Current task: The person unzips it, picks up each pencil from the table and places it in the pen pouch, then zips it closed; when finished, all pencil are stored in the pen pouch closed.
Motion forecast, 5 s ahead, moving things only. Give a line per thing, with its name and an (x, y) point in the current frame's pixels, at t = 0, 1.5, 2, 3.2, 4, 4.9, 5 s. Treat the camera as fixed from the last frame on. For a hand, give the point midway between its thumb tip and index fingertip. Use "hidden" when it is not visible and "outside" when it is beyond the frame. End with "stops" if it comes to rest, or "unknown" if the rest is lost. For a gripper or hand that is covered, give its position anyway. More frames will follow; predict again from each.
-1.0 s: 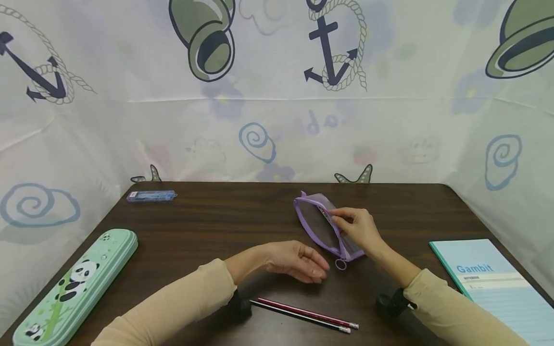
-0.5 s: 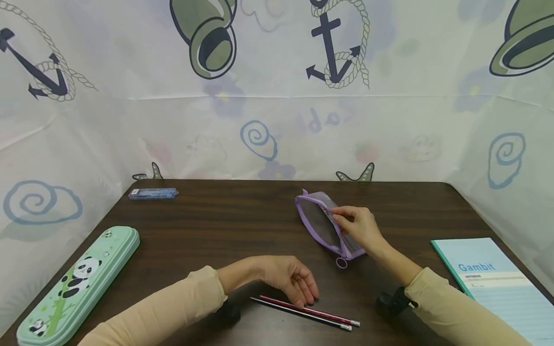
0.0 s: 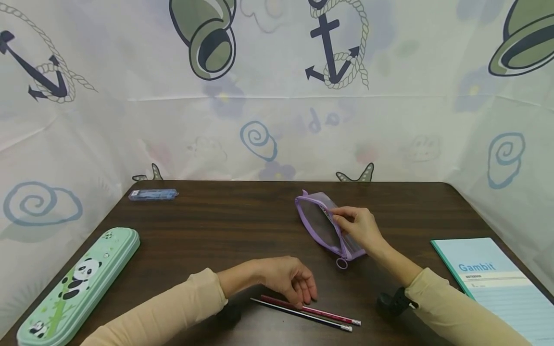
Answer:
red striped pencil: (311, 310) (313, 303) (299, 257) (328, 228) hidden hidden hidden
left hand: (299, 303) (299, 301) (289, 260) (317, 221) (320, 262) (299, 312) (299, 313)

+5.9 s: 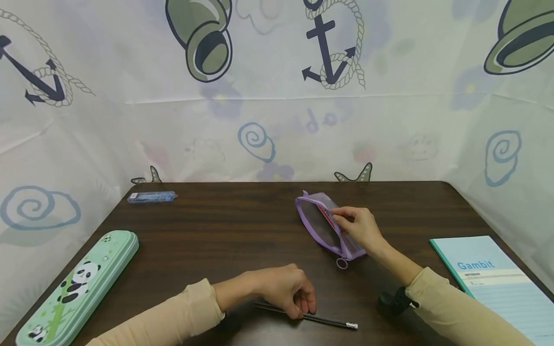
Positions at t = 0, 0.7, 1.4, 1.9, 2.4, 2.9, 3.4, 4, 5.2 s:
black striped pencil: (306, 316) (295, 260) (319, 230) (326, 232) (326, 231) (327, 230) hidden hidden hidden
left hand: (297, 314) (294, 254) (309, 219) (315, 221) (315, 220) (314, 219) (297, 207) (289, 207) (275, 221)
right hand: (325, 215) (325, 214) (324, 214) (323, 215) (323, 216) (322, 217) (326, 216) (328, 225) (355, 227)

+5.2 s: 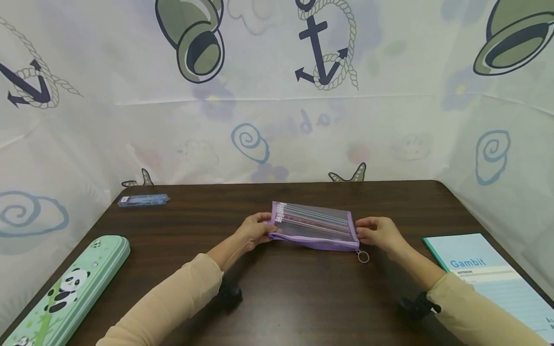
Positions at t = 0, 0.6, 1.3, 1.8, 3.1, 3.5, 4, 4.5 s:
left hand: (269, 223) (268, 223) (264, 218) (315, 237) (344, 254) (340, 247) (329, 243) (326, 244)

